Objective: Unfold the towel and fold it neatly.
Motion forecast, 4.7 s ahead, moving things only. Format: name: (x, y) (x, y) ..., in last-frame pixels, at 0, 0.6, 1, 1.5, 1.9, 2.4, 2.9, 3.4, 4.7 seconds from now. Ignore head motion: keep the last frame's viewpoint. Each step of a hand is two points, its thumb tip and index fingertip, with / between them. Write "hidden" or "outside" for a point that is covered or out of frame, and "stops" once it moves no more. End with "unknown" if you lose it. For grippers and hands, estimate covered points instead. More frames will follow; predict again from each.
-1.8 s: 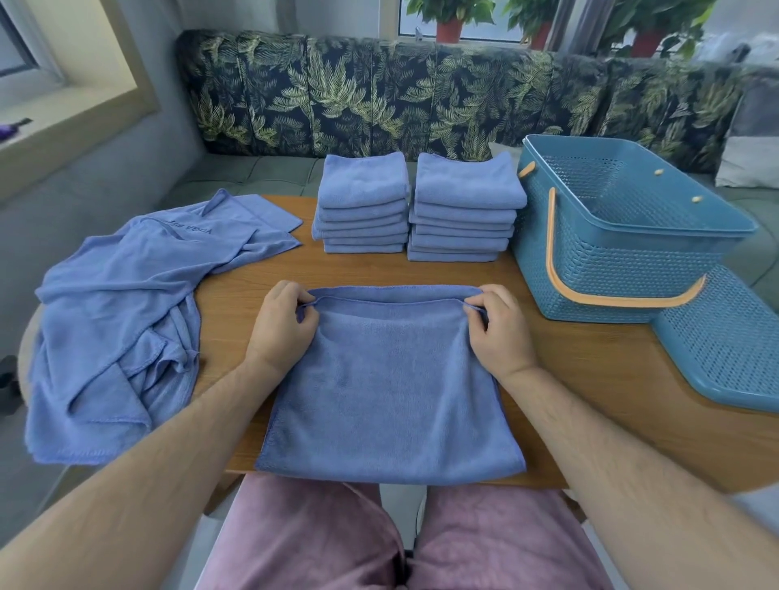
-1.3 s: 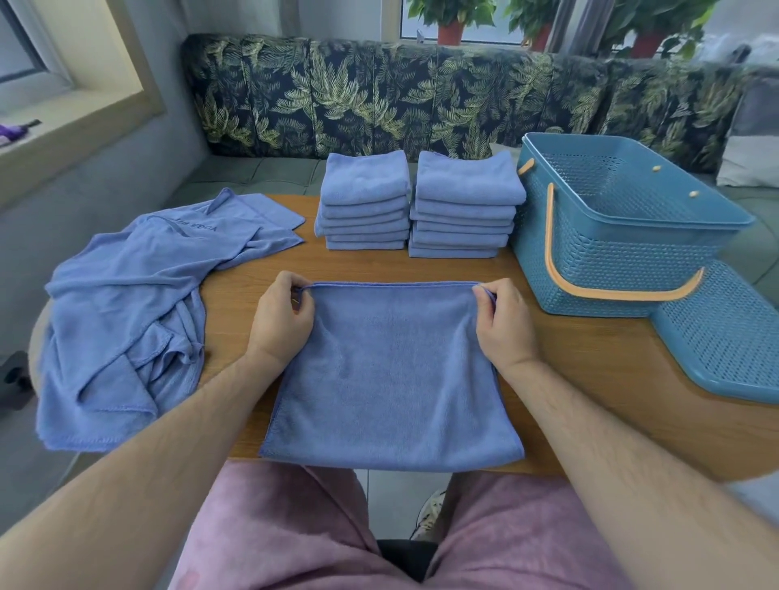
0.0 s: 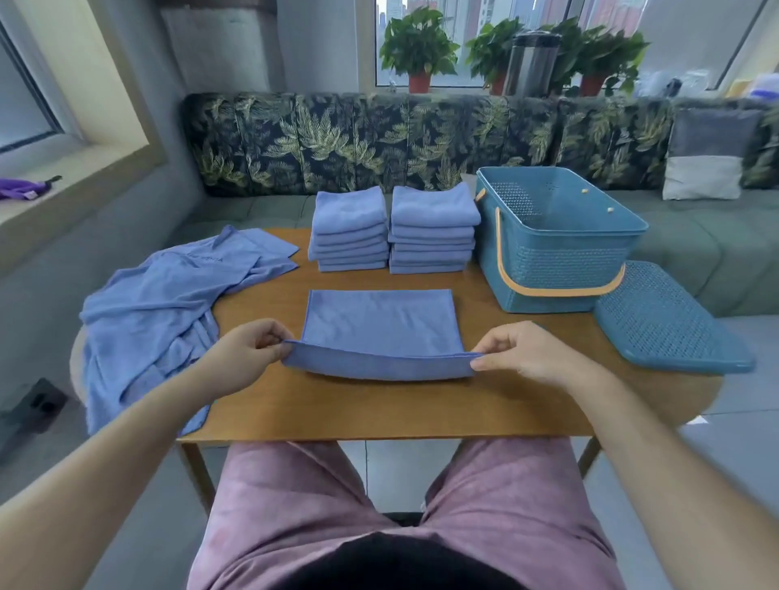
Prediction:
blue towel: (382, 341) (386, 337) (384, 339) (384, 339) (377, 337) (405, 353) (401, 360) (393, 372) (390, 351)
left hand: (285, 349)/(292, 350) (310, 297)/(311, 293) (313, 305)/(314, 298) (357, 321)/(356, 302) (346, 321)/(341, 302) (364, 383)/(354, 378) (365, 447)/(365, 413) (357, 416)/(351, 410) (373, 345)/(362, 326)
right hand: (474, 371)/(476, 364) (456, 301)/(455, 302) (451, 307)/(453, 291) (412, 323)/(420, 305) (380, 336)/(383, 321) (423, 367)/(411, 364) (439, 449)/(430, 416) (443, 417)/(440, 409) (410, 349)/(422, 328)

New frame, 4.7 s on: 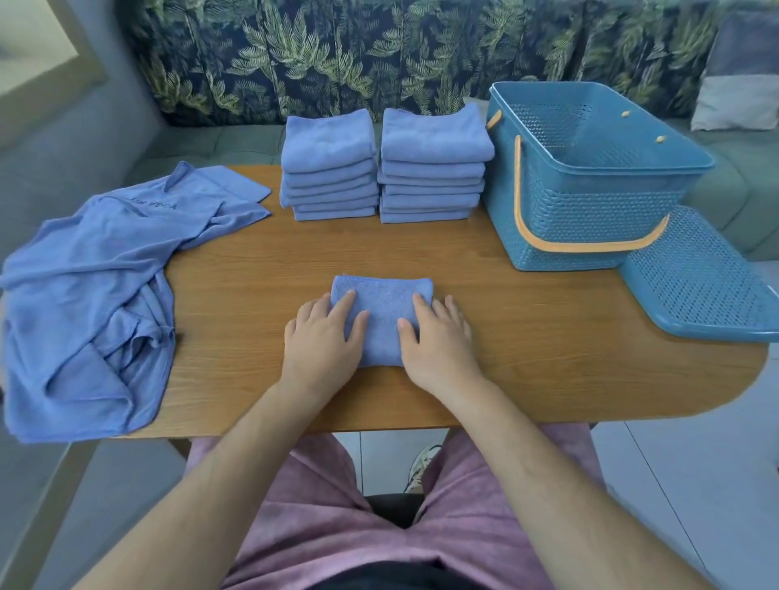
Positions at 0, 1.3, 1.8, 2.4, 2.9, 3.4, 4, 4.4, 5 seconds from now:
blue towel: (382, 319) (330, 137) (316, 141) (329, 128) stops
blue towel with Yoga Fitness logo: (97, 241) (97, 241) (97, 241) (130, 249) (138, 251) (239, 242) (319, 311) (321, 301) (365, 252)
left hand: (361, 315)/(347, 291) (298, 126)/(302, 123) (295, 111)/(309, 125) (88, 261)/(86, 245) (84, 221)/(88, 233) (226, 136)/(228, 144) (312, 275)/(282, 281) (324, 259)/(304, 262) (257, 143)/(214, 135)
right hand: (406, 319)/(420, 292) (354, 130)/(355, 120) (306, 116)/(301, 114) (135, 255)/(125, 237) (122, 244)/(142, 233) (250, 152)/(250, 168) (410, 299)/(428, 317) (418, 259)/(416, 264) (470, 148)/(473, 132)

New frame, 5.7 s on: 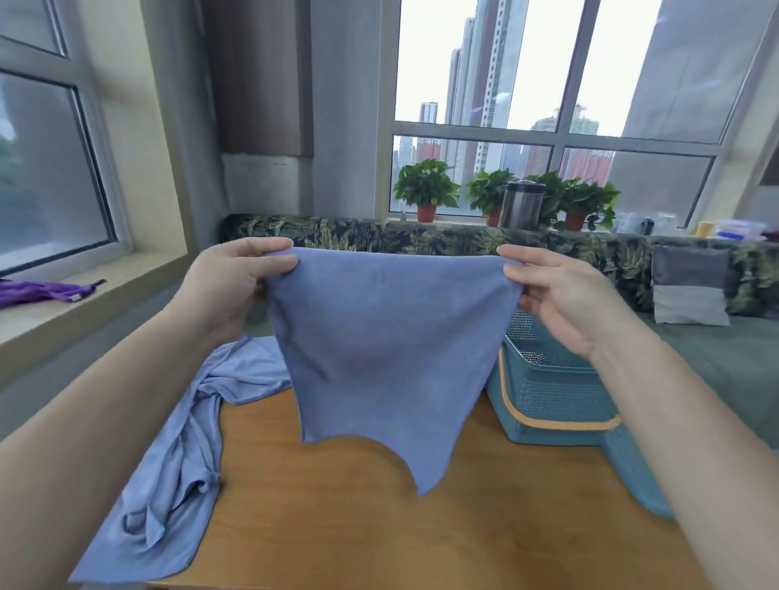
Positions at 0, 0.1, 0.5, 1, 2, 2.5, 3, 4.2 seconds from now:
blue towel with Yoga Fitness logo: (387, 347) (391, 347) (387, 418) (396, 359) (392, 479) (390, 517) (393, 558) (393, 580)
left hand: (296, 263)/(293, 246) (298, 278)/(300, 245) (310, 299)/(310, 298) (303, 334)/(304, 330) (348, 529)/(352, 504) (351, 530)/(350, 501) (337, 514)/(335, 491) (327, 495)/(322, 498)
right hand: (504, 272)/(497, 255) (506, 285)/(500, 258) (487, 312)/(481, 312) (500, 349)/(492, 346) (449, 530)/(447, 496) (440, 539)/(441, 516) (459, 517)/(453, 504) (474, 504)/(479, 509)

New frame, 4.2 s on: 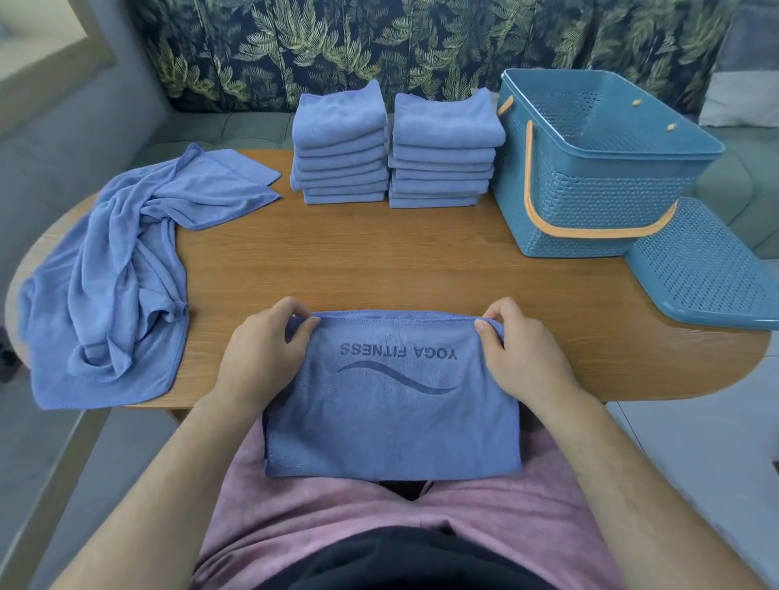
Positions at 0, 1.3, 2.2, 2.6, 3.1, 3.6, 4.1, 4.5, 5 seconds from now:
blue towel with Yoga Fitness logo: (392, 395) (393, 387) (392, 385) (391, 386) (379, 263) (378, 148) (384, 316) (382, 285) (383, 289)
left hand: (312, 319)/(307, 322) (295, 303)/(292, 301) (294, 306)/(293, 302) (291, 302)/(293, 299) (239, 121)/(242, 130) (225, 111)/(232, 107) (265, 320)/(269, 316) (286, 242)/(289, 240) (368, 273)/(370, 262)
right hand: (482, 320)/(487, 324) (494, 314)/(495, 321) (487, 308)/(491, 316) (489, 305)/(493, 292) (515, 150)/(514, 138) (521, 130)/(515, 129) (498, 312)/(491, 305) (467, 242)/(462, 240) (408, 266)/(399, 247)

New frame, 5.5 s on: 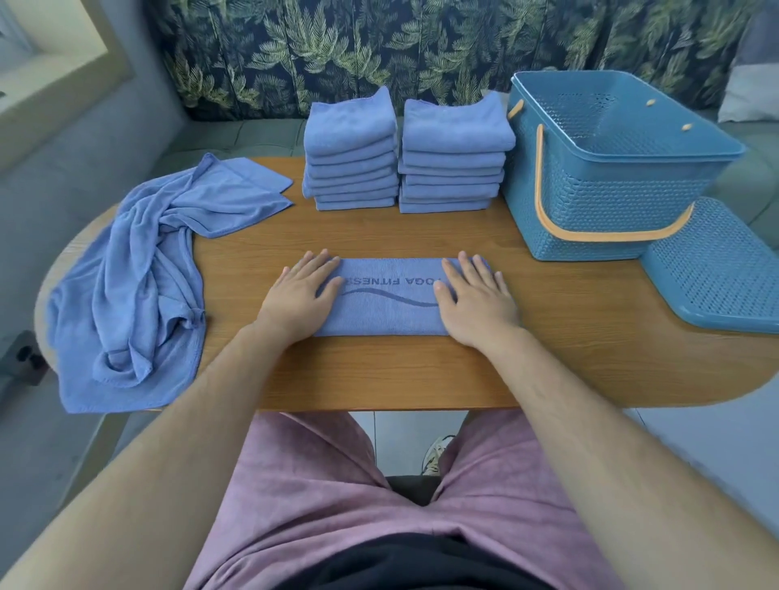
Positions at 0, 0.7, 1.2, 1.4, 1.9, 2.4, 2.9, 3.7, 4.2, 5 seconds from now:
blue towel with Yoga Fitness logo: (385, 297) (404, 298) (421, 311) (418, 316) (409, 342) (401, 317) (400, 309) (399, 312) (407, 294) (444, 118)
left hand: (338, 278)/(336, 257) (350, 320)/(347, 319) (395, 405)/(386, 371) (373, 426)/(386, 378) (378, 382)/(365, 375) (366, 273)/(355, 280) (406, 301)/(403, 274) (381, 311)/(369, 281) (389, 293)/(384, 252) (422, 106)/(412, 104)
right hand: (441, 283)/(448, 260) (433, 299)/(427, 285) (465, 420)/(449, 366) (461, 416)/(451, 376) (471, 393)/(469, 379) (436, 268)/(443, 277) (415, 297)/(412, 273) (421, 322)/(435, 286) (436, 297)/(439, 260) (478, 104)/(481, 77)

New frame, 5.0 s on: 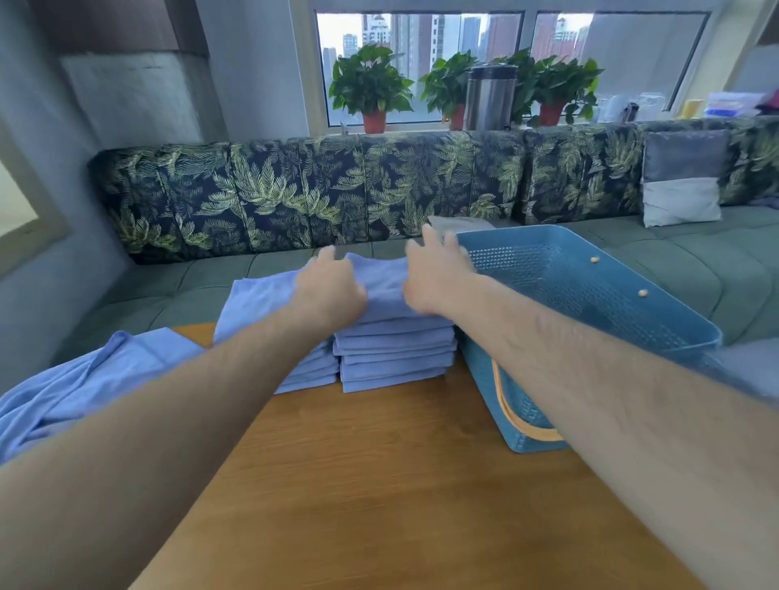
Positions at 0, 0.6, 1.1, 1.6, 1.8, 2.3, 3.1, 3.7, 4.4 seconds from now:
blue towel with Yoga Fitness logo: outside outside outside outside outside outside (274, 583) outside outside
left hand: (353, 285)/(345, 278) (282, 372)/(293, 349) outside outside outside (17, 543)/(3, 555) (261, 565)/(245, 580) outside (245, 562)/outside
right hand: (414, 281)/(415, 251) (301, 375)/(301, 353) outside (2, 518)/(25, 514) outside/(20, 514) (17, 451)/(25, 476) (364, 562)/(379, 569) (387, 548)/(392, 553) (422, 524)/(426, 543)

